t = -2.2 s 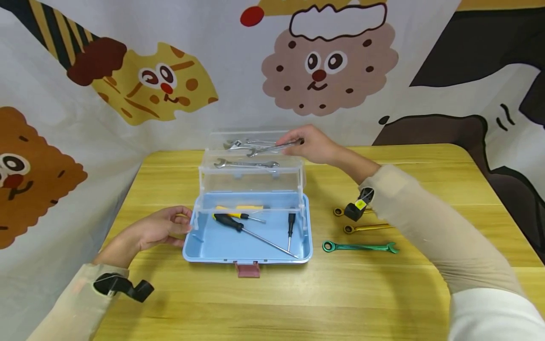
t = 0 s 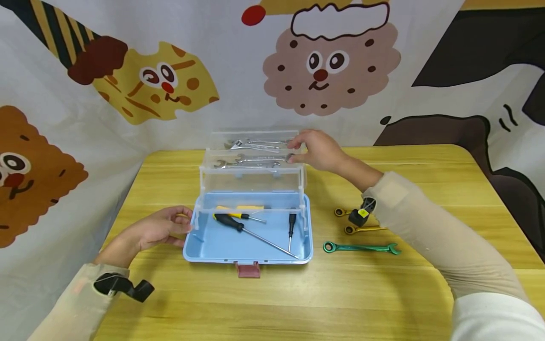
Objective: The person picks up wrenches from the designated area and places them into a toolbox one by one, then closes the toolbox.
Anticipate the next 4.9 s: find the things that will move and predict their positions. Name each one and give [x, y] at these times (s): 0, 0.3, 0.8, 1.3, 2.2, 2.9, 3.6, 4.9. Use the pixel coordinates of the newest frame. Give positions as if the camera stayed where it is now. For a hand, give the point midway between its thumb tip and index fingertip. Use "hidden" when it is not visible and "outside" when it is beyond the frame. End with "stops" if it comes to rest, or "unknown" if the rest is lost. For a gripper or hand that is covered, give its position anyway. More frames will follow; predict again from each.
gold ratchet wrench: [349, 212] [349, 212] [349, 212] [349, 212] [349, 212] [349, 212] [368, 210] [380, 203]
right hand: [289, 155] [289, 154] [301, 149] [321, 161] [351, 186] [370, 200] [387, 211] [385, 203]

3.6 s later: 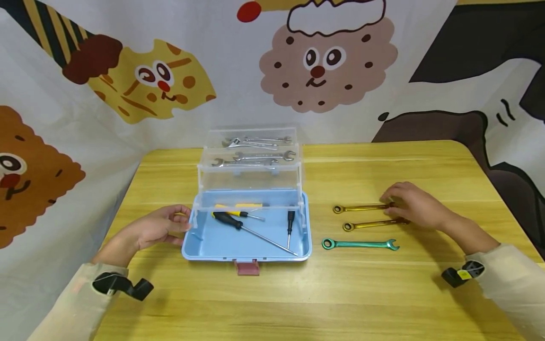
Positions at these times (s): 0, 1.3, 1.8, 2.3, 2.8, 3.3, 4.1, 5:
gold ratchet wrench: [364, 207] [376, 200] [373, 199] [374, 193] [367, 188] [355, 185] [313, 178] [266, 184]
right hand: [386, 207] [383, 200] [383, 201] [385, 193] [380, 188] [366, 185] [322, 179] [271, 184]

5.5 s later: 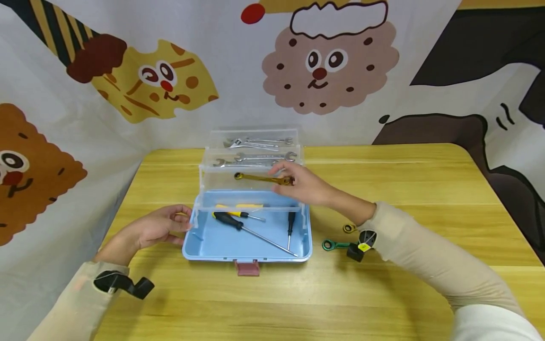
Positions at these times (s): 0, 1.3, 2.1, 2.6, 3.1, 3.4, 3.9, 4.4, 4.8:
gold ratchet wrench: [351, 228] [351, 228] [351, 228] [351, 228] [351, 228] [351, 228] [351, 228] [378, 220] [374, 214]
right hand: [272, 181] [278, 185] [304, 196] [337, 211] [373, 212] [386, 212] [398, 222] [402, 225] [403, 217]

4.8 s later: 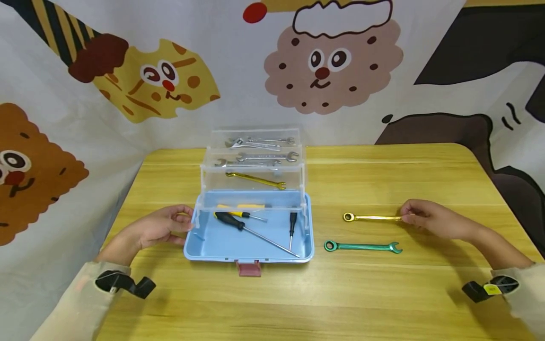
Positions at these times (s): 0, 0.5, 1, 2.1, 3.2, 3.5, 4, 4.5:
gold ratchet wrench: [377, 218] [381, 217] [383, 216] [382, 203] [341, 183] [329, 180] [306, 179] [281, 181]
right hand: [406, 218] [396, 212] [392, 219] [391, 204] [350, 184] [338, 182] [315, 180] [288, 182]

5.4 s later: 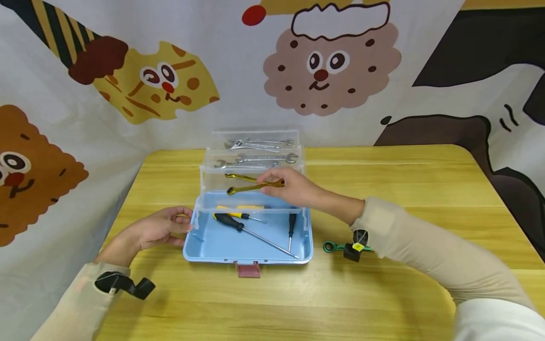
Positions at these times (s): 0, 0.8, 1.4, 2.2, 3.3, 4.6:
gold ratchet wrench: [255, 187] [246, 184] [240, 187] stops
right hand: [261, 187] [267, 186] [265, 192] [274, 203] [353, 232] [390, 255]

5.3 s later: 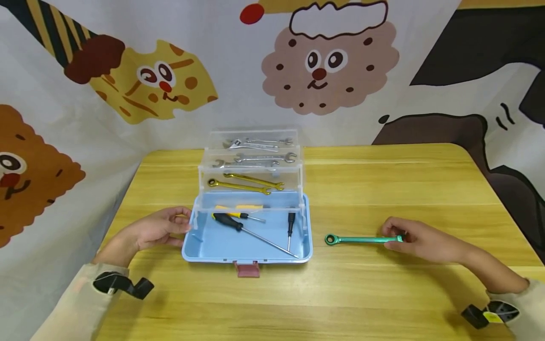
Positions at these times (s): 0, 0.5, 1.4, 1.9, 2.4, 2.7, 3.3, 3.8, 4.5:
green ratchet wrench: [364, 240] [367, 237] [370, 219] [359, 197] [329, 189] [307, 189] [278, 188] [261, 194] [257, 193]
right hand: [387, 242] [377, 238] [383, 222] [372, 201] [340, 193] [319, 192] [288, 189] [269, 194] [282, 189]

